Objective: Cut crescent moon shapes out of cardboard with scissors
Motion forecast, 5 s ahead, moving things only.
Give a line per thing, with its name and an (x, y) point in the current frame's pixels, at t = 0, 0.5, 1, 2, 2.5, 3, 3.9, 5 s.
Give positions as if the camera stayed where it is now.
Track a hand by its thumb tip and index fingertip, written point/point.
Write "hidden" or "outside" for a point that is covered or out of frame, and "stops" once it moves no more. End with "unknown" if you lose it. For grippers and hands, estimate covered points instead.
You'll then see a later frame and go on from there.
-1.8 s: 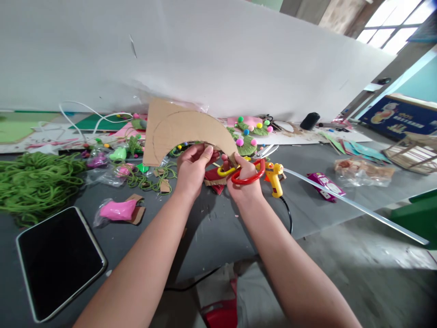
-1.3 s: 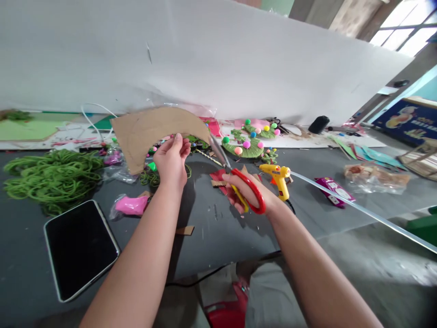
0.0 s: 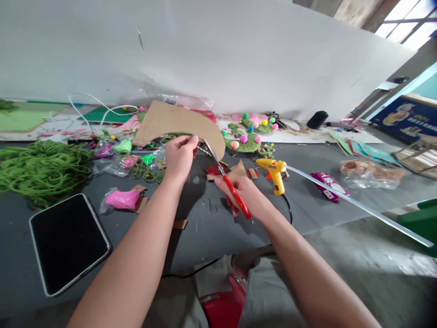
brown cardboard crescent with red back: (180, 121) (180, 123) (179, 122) (181, 123) (180, 123) (177, 118) (193, 125) (201, 121)
scissors with red and yellow handles: (224, 176) (225, 177) (225, 178) (227, 179) (227, 177) (227, 177) (230, 176) (233, 175)
left hand: (199, 136)/(198, 145) (199, 135)/(197, 145) (198, 137)/(197, 146) (200, 140)/(198, 149) (199, 139)/(198, 149) (196, 137)/(197, 145) (206, 139)/(204, 146) (219, 140)/(215, 150)
right hand: (211, 182)/(230, 198) (213, 184)/(231, 198) (211, 185)/(232, 200) (214, 186)/(236, 200) (214, 187)/(235, 200) (214, 184)/(235, 203) (220, 183)/(238, 196) (221, 182)/(238, 198)

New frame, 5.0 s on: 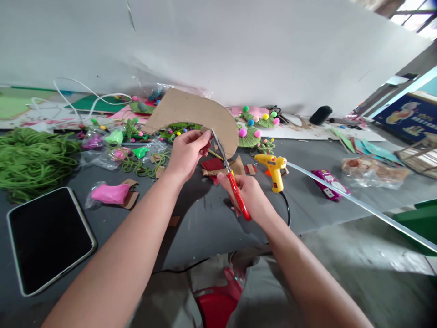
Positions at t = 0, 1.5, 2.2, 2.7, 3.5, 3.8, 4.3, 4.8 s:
brown cardboard crescent with red back: (195, 110) (180, 108) (179, 107) (178, 104) (176, 99) (176, 94) (193, 101) (177, 110)
scissors with red and yellow handles: (229, 171) (225, 174) (228, 174) (230, 177) (228, 177) (228, 177) (235, 173) (244, 170)
left hand: (215, 133)/(210, 143) (205, 134)/(202, 140) (206, 131)/(201, 140) unknown
right hand: (216, 178)/(234, 195) (213, 185)/(232, 197) (213, 184)/(235, 200) (227, 176)/(235, 205) (226, 178)/(229, 207) (220, 180)/(229, 208) (239, 170)/(235, 203) (228, 182)/(251, 191)

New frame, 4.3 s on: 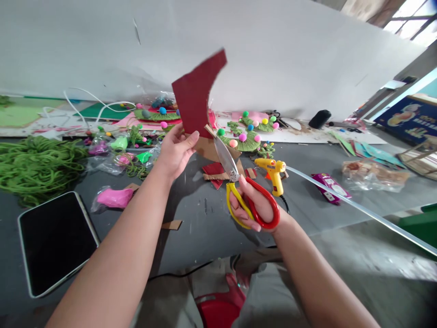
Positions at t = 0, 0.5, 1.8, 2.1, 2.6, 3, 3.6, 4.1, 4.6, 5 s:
brown cardboard crescent with red back: (195, 109) (179, 117) (197, 119) (199, 123) (202, 120) (201, 118) (199, 118) (199, 119) (195, 119) (215, 129)
scissors with red and yellow handles: (235, 177) (243, 174) (242, 172) (242, 173) (243, 174) (242, 172) (243, 172) (243, 173) (247, 169) (261, 152)
left hand: (203, 134)/(191, 128) (184, 126)/(172, 128) (206, 136)/(191, 130) (207, 136)/(193, 133) (209, 137)/(195, 131) (210, 139)/(196, 131) (206, 136)/(192, 130) (206, 138)/(194, 131) (204, 136)/(190, 131) (213, 144)/(208, 134)
right hand: (239, 174)/(235, 206) (229, 186)/(251, 194) (232, 181)/(250, 192) (231, 181)/(246, 191) (228, 183)/(251, 194) (230, 182)/(248, 193) (232, 181)/(248, 191) (232, 181)/(247, 192) (233, 177)/(252, 189) (244, 155)/(242, 172)

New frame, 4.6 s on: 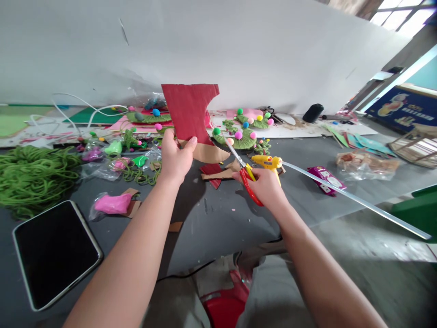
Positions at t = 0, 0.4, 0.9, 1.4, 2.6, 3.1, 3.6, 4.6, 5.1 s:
brown cardboard crescent with red back: (190, 120) (210, 129) (212, 140) (202, 155) (207, 176) (212, 177) (202, 167) (201, 181) (196, 178)
scissors with red and yellow handles: (244, 167) (257, 150) (252, 147) (252, 145) (241, 146) (242, 146) (242, 153) (243, 166) (245, 165)
left hand: (200, 136)/(186, 132) (209, 144)/(203, 134) (213, 151)/(207, 141) (200, 149)/(191, 148) (212, 159)/(208, 141) (215, 160)/(211, 143) (200, 150)/(196, 133) (206, 144)/(204, 150) unknown
right hand: (231, 176)/(250, 186) (240, 153)/(239, 170) (228, 157)/(234, 157) (237, 145)/(238, 158) (224, 155)/(227, 160) (226, 158)/(230, 164) unknown

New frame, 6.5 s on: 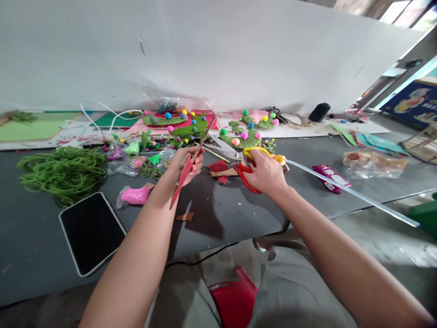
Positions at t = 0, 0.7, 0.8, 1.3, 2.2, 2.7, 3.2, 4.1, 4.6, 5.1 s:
brown cardboard crescent with red back: (182, 168) (167, 167) (166, 167) (160, 165) (158, 162) (161, 166) (173, 178) (201, 159) (203, 183) (215, 152)
scissors with red and yellow handles: (241, 158) (244, 157) (245, 162) (243, 166) (245, 169) (246, 172) (249, 168) (257, 161) (255, 151) (280, 146)
right hand: (240, 166)/(249, 165) (250, 165)/(256, 165) (253, 165)/(255, 165) (260, 171)/(255, 170) (259, 173)/(258, 175) (255, 176)/(262, 178) (258, 174)/(267, 174) (247, 167)/(254, 181) (239, 163)/(245, 164) (255, 146)/(262, 151)

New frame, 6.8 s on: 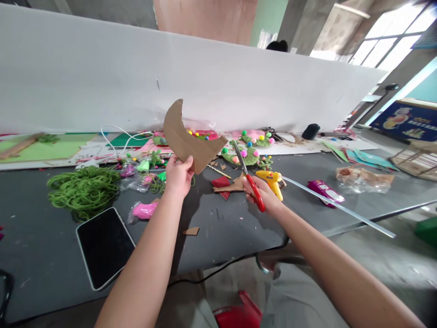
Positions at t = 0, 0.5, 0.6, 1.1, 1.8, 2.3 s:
brown cardboard crescent with red back: (186, 145) (201, 153) (201, 154) (193, 155) (195, 155) (201, 156)
scissors with red and yellow handles: (247, 174) (240, 172) (238, 172) (232, 170) (233, 168) (237, 166)
left hand: (196, 158)/(185, 155) (217, 165)/(209, 159) (219, 166)/(211, 159) (217, 163)/(211, 161) (217, 165)/(213, 161) (221, 167)/(215, 161)

